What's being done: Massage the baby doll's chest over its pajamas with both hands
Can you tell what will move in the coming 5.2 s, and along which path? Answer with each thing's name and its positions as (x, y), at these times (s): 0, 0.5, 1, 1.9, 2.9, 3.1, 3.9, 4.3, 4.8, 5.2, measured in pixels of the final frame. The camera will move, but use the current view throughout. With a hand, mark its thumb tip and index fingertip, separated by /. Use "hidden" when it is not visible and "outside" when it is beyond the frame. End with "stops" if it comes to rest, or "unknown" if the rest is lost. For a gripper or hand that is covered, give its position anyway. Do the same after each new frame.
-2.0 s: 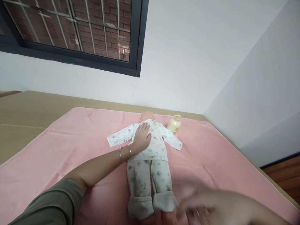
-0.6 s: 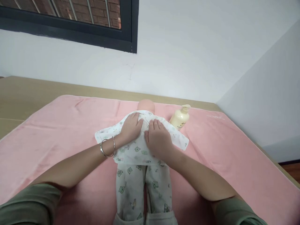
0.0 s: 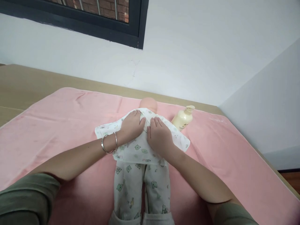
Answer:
left hand: (143, 117)/(142, 117) (146, 120)/(146, 119) (147, 124)/(148, 126) (145, 121)/(146, 114) (145, 121)/(145, 122) (147, 126)/(149, 123) (145, 120)/(145, 114) (148, 127)/(149, 121) (148, 126)/(148, 119) (143, 116)/(141, 119)
right hand: (149, 127)/(151, 118) (150, 122)/(151, 120) (151, 121)/(152, 119) (150, 124)/(149, 115) (151, 122)/(148, 117) (153, 119)/(152, 114) (149, 128)/(148, 122) (153, 119)/(152, 115) (151, 120)/(154, 113) (149, 125)/(149, 117)

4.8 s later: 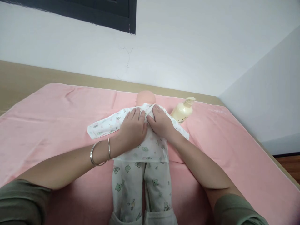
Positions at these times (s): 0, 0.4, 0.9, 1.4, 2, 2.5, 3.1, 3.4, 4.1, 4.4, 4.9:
left hand: (146, 122)/(145, 114) (139, 110)/(138, 114) (147, 124)/(147, 114) (144, 118)/(141, 107) (142, 114)/(141, 111) (141, 114)/(142, 112) (139, 114)/(141, 107) (140, 117)/(140, 108) (140, 119)/(143, 109) (140, 118)/(144, 110) (145, 114)/(146, 104)
right hand: (148, 115)/(152, 106) (147, 120)/(147, 112) (150, 112)/(152, 109) (149, 118)/(148, 108) (147, 121)/(148, 111) (144, 123)/(145, 111) (143, 124)/(141, 112) (146, 118)/(148, 105) (147, 116)/(148, 104) (148, 117)/(148, 104) (163, 106)/(157, 97)

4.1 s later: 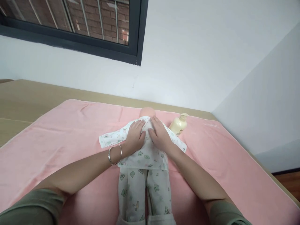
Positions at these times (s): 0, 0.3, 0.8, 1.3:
left hand: (143, 130)/(146, 122) (143, 130)/(146, 123) (147, 127)/(148, 118) (176, 100)/(179, 103)
right hand: (149, 128)/(149, 118) (150, 129)/(150, 118) (162, 120)/(157, 113) (179, 111)/(183, 104)

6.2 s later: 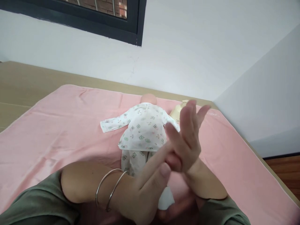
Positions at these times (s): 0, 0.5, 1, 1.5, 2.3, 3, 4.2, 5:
right hand: (150, 134)/(148, 111) (147, 116)/(144, 110) (144, 120)/(141, 112) (143, 122)/(141, 113) (149, 113)/(155, 106) (151, 113)/(153, 111) (150, 115)/(151, 111) (149, 113)/(150, 107)

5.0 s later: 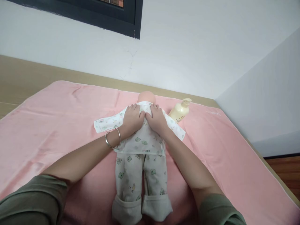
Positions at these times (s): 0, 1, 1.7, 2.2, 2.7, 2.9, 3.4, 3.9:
left hand: (141, 112)/(142, 113) (146, 117)/(147, 114) (147, 119)/(147, 115) (145, 116)/(146, 113) (142, 112)/(141, 106) (143, 112)/(142, 107) (143, 112)/(143, 106) (144, 113)/(144, 108)
right hand: (146, 113)/(148, 105) (150, 110)/(153, 108) (151, 110)/(152, 108) (150, 110)/(151, 109) (147, 113)/(150, 106) (148, 111)/(152, 105) (148, 112)/(152, 112) (148, 111)/(152, 110)

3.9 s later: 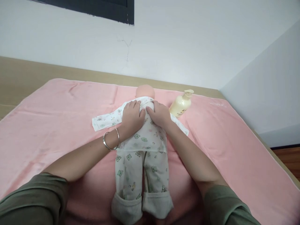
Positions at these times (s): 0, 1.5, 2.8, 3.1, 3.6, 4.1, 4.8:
right hand: (148, 106)/(151, 104) (147, 109)/(147, 104) (144, 114)/(148, 104) (148, 107)/(151, 102) (144, 114)/(146, 104) (146, 111)/(148, 102) (147, 110)/(146, 97)

